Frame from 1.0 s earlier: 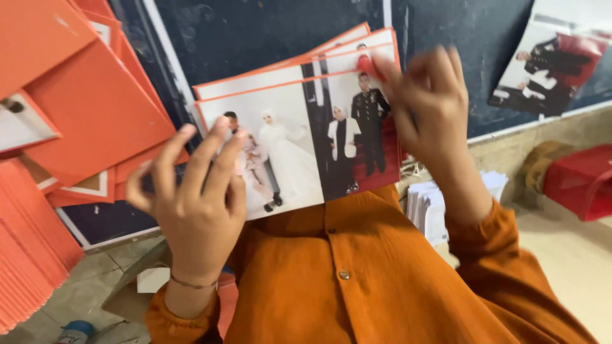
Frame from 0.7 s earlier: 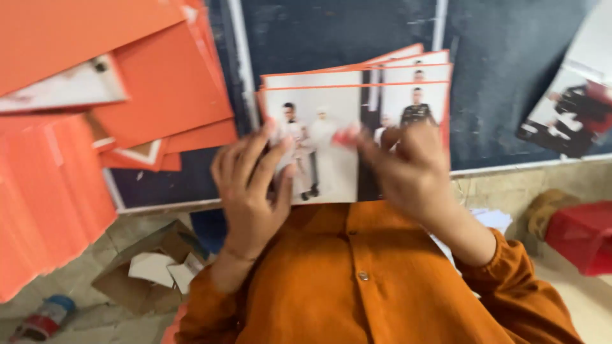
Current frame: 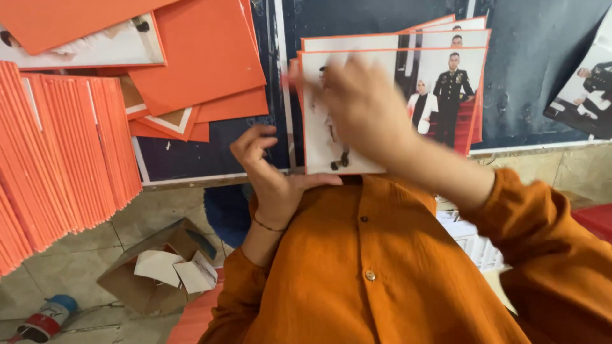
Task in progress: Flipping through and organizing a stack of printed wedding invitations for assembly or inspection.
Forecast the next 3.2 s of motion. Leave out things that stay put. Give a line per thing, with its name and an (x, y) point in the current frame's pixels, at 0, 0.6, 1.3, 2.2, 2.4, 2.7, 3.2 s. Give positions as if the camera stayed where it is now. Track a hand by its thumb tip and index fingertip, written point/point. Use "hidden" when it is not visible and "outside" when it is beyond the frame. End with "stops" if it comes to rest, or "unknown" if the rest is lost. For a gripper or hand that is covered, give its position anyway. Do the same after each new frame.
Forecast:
orange trifold wedding invitation: (390, 110) (390, 107) (407, 110) (393, 100) (394, 94) (400, 95) (387, 87)
red handheld creasing tool: (298, 81) (409, 165) (604, 129) (382, 99) (417, 138) (496, 156) (463, 67)
left hand: (339, 178)/(272, 141) (373, 176)/(334, 92) (304, 154)/(279, 139) (322, 146)/(300, 129) (326, 147)/(307, 132) (341, 177)/(305, 124) (370, 115)/(292, 84)
right hand: (330, 84)/(291, 70) (398, 172)/(397, 155) (596, 144)/outside (403, 135)/(401, 104) (415, 164)/(412, 135) (508, 169)/(512, 150) (438, 77)/(471, 106)

